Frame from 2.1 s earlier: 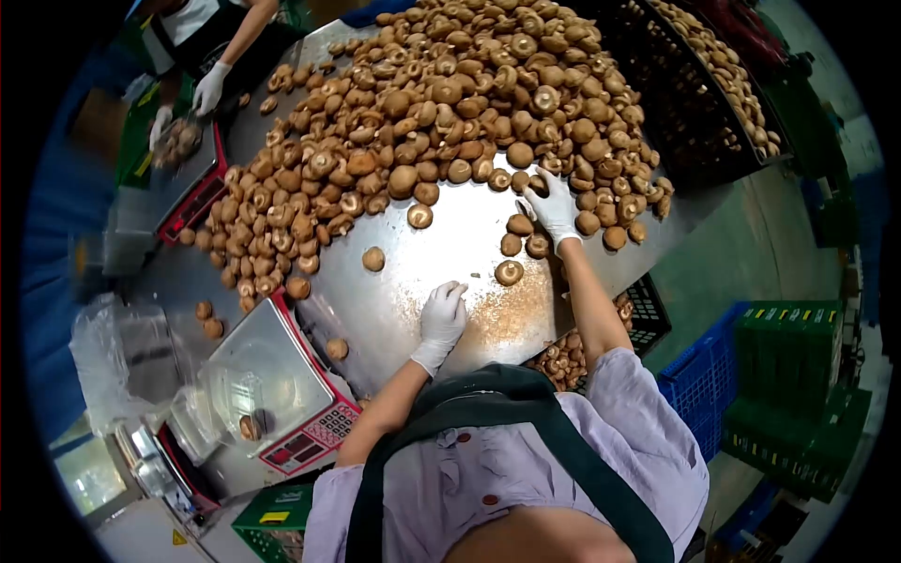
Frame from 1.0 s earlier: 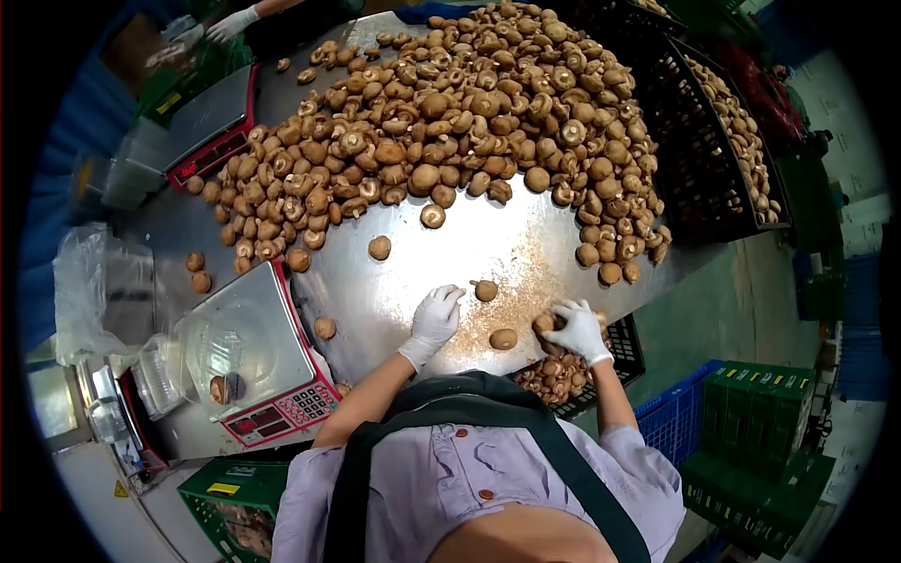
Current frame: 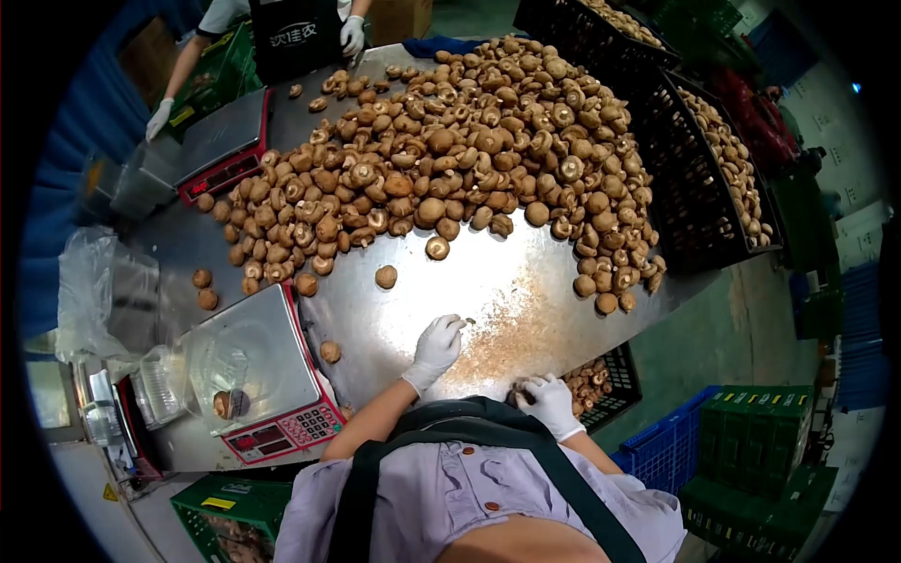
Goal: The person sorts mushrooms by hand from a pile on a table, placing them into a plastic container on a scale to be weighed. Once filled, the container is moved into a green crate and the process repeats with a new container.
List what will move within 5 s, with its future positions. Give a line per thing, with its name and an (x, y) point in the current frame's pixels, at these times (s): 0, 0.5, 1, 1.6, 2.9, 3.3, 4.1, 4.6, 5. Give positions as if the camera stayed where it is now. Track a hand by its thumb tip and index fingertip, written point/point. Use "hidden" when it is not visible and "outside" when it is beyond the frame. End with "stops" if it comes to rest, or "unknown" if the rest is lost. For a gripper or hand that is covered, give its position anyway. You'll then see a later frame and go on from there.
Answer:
pile of brown mushrooms: (458, 158) (458, 158) (458, 158) (458, 158) (488, 152) (450, 151) (443, 153) (438, 157) (436, 156)
left hand: (457, 334)/(463, 325) (457, 335)/(462, 327) (456, 335)/(462, 328) (462, 333)/(470, 326) (504, 339)/(508, 321) stops
right hand: (520, 395)/(521, 389) (529, 340)/(529, 335) (522, 322)/(522, 319) (639, 304)/(640, 301) (652, 219)/(643, 209) (635, 232)/(629, 223) (602, 224)/(596, 215) (580, 215)/(574, 206) (516, 160)/(507, 152)

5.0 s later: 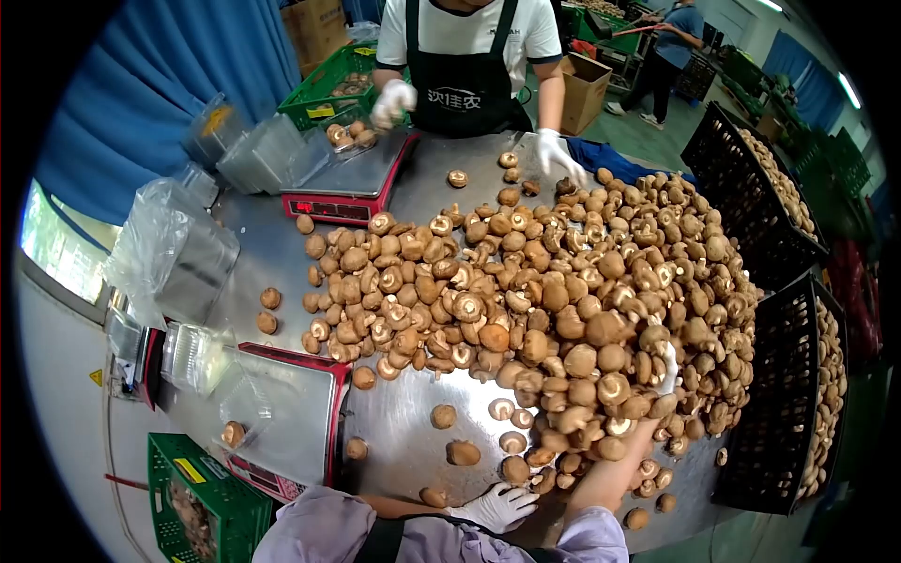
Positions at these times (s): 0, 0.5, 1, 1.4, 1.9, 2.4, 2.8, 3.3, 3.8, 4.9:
pile of brown mushrooms: (556, 298) (535, 302) (529, 313) (541, 332) (567, 335) (551, 344) (555, 326) (534, 340) (535, 350) (518, 397)
left hand: (522, 519)/(535, 505) (518, 517)/(531, 504) (516, 520)/(530, 506) (517, 513)/(531, 499) (519, 516)/(531, 506) (519, 516)/(532, 505) (517, 517)/(531, 506) (492, 504)/(507, 495) (493, 444)/(497, 431) (412, 504)/(394, 473)
right hand: (633, 354)/(628, 339) (538, 290)/(530, 271) (484, 316)/(496, 279) (667, 397)/(673, 384) (692, 491)/(697, 485) (666, 424)/(675, 407) (654, 425)/(666, 406) (613, 433)/(634, 410) (585, 418)/(613, 399) (483, 504)/(503, 484)

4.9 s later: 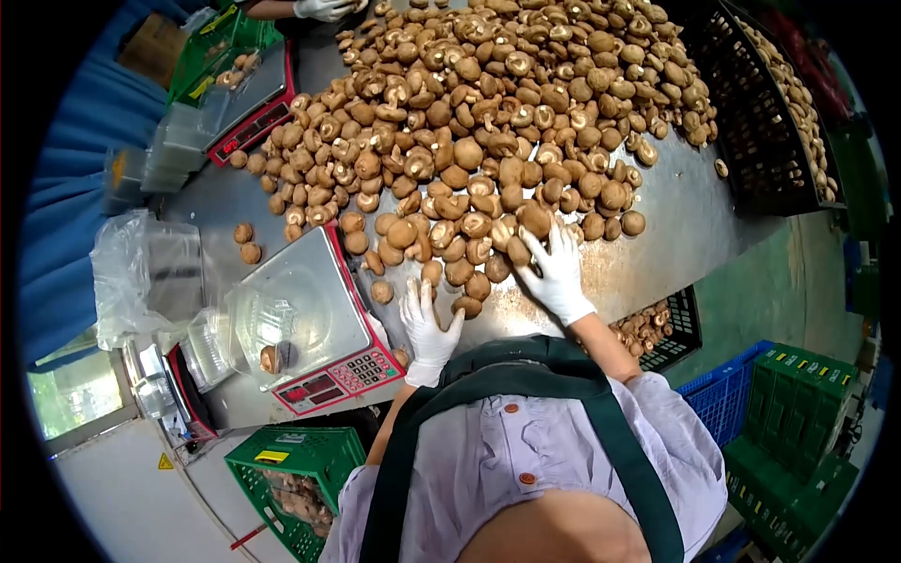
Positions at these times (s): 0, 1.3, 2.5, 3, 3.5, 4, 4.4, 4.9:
round brown mushroom: hidden hidden (424, 305) (427, 303) (422, 329) (430, 325) (435, 318) (435, 318)
round brown mushroom: hidden hidden (489, 295) (487, 294) (457, 295) (470, 307) stops
handful of brown mushrooms: hidden hidden hidden hidden hidden hidden (402, 248) (425, 264)
left hand: (459, 312)/(422, 282) (449, 300)/(415, 265) (434, 318)/(406, 285) (443, 309)/(416, 274) (437, 333)/(411, 304) (441, 323)/(411, 292) (415, 254)/(393, 233) (430, 279)/(406, 240)
right hand: (520, 266)/(524, 230) (501, 298)/(495, 274) (508, 285)/(507, 275) (496, 291)/(495, 277) (466, 310)/(456, 293) (496, 308)/(498, 297) (471, 270)/(481, 241) (485, 289)/(479, 254)

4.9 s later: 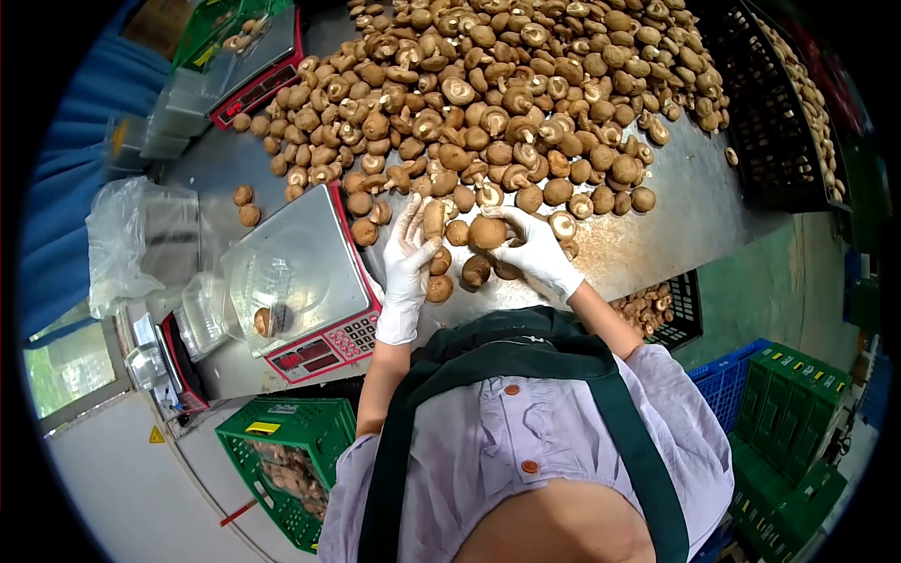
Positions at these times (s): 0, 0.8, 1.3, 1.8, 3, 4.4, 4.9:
handful of brown mushrooms: (432, 222) (470, 258) (460, 277) (468, 278) (489, 286) (501, 283) (496, 279)
left hand: (436, 237)/(413, 197) (431, 236)/(464, 226) (434, 251)/(456, 245) (446, 244)/(472, 245) (473, 262)/(498, 249) (473, 254)/(509, 246) (472, 244)/(505, 244)
right hand: (493, 251)/(488, 215) (494, 283)/(482, 245) (515, 235)/(520, 211) (508, 232)/(510, 202) (533, 216)/(540, 183) (606, 209)/(608, 195) (548, 207)/(562, 177)

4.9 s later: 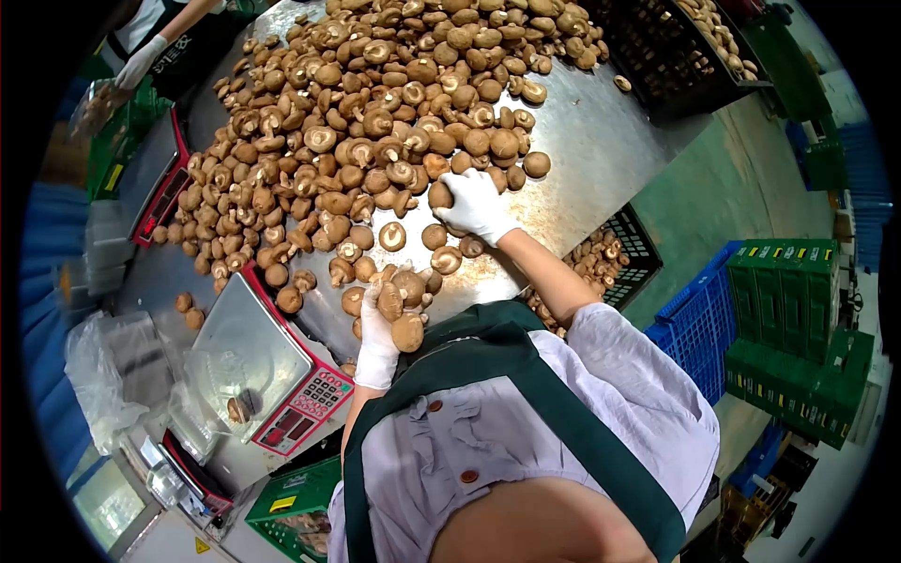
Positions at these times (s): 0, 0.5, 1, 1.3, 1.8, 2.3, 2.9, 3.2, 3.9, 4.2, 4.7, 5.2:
handful of brown mushrooms: (403, 304) (404, 304) (407, 300) (400, 299) (251, 361) (217, 379) (219, 374) (219, 375) (224, 385) stops
large tan mushroom: hidden hidden hidden hidden hidden hidden hidden hidden hidden hidden (341, 273) (313, 276)
handful of large mushrooms: hidden hidden hidden hidden hidden hidden hidden hidden hidden hidden (376, 241) (418, 227)
left hand: (373, 279)/(407, 266) (368, 275)/(410, 260) (372, 294)/(402, 279) (361, 292)/(391, 281) (232, 358)/(222, 333) (226, 375)/(214, 369) (228, 371)/(217, 364) (227, 371)/(217, 364) (288, 263)/(257, 244) (373, 227)/(324, 198) (359, 286)/(347, 261) (301, 282)/(300, 266)
right hand: (438, 212)/(443, 178) (462, 191)/(432, 209) (436, 280)/(415, 251) (516, 164)/(515, 150) (478, 181)/(474, 169) (444, 194)/(441, 182) (414, 230)/(414, 225) (413, 230)/(414, 226) (375, 173)/(374, 162) (363, 185)/(356, 149) (384, 261)/(375, 244) (409, 207)/(396, 204)

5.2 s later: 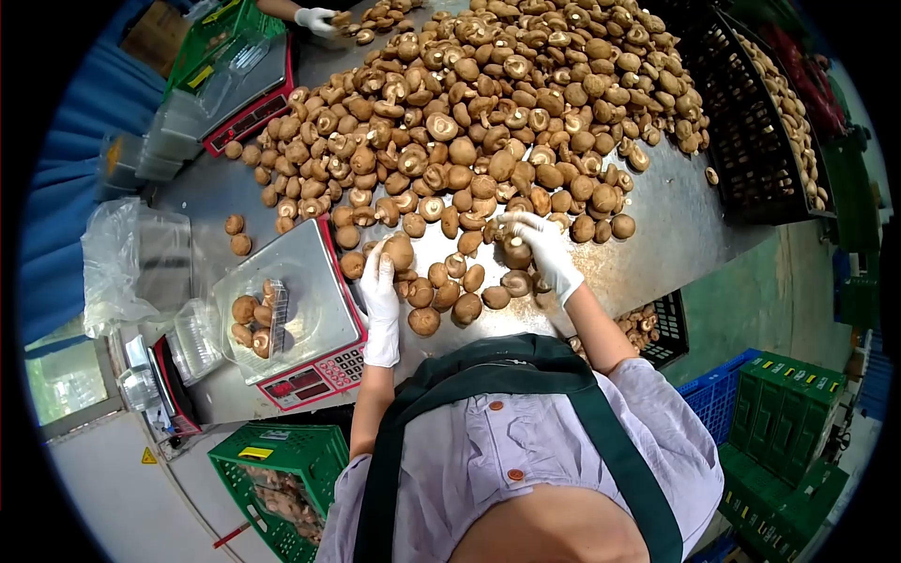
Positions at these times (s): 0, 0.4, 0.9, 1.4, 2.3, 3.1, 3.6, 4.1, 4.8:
large tan mushroom: (397, 253) (409, 241) (413, 242) (412, 228) (446, 256) (445, 261) (403, 268) (421, 265) (440, 260)
handful of large mushrooms: (514, 246) (469, 155) (466, 185) (507, 210) (484, 257) (479, 259) (511, 236) (494, 251) (509, 254)
left hand: (385, 254)/(386, 239) (386, 238)/(404, 228) (406, 239)/(407, 227) (413, 237)/(401, 216) (470, 264)/(464, 254) (459, 266)/(455, 260) (416, 260)/(421, 268) (433, 260)/(428, 247) (427, 265)/(428, 245)
right hand: (513, 225)/(501, 218) (466, 155)/(467, 137) (465, 186)/(476, 160) (524, 192)/(498, 192) (489, 247)/(470, 230) (482, 252)/(467, 233) (514, 223)/(503, 205) (489, 243)/(478, 220) (507, 230)/(490, 228)

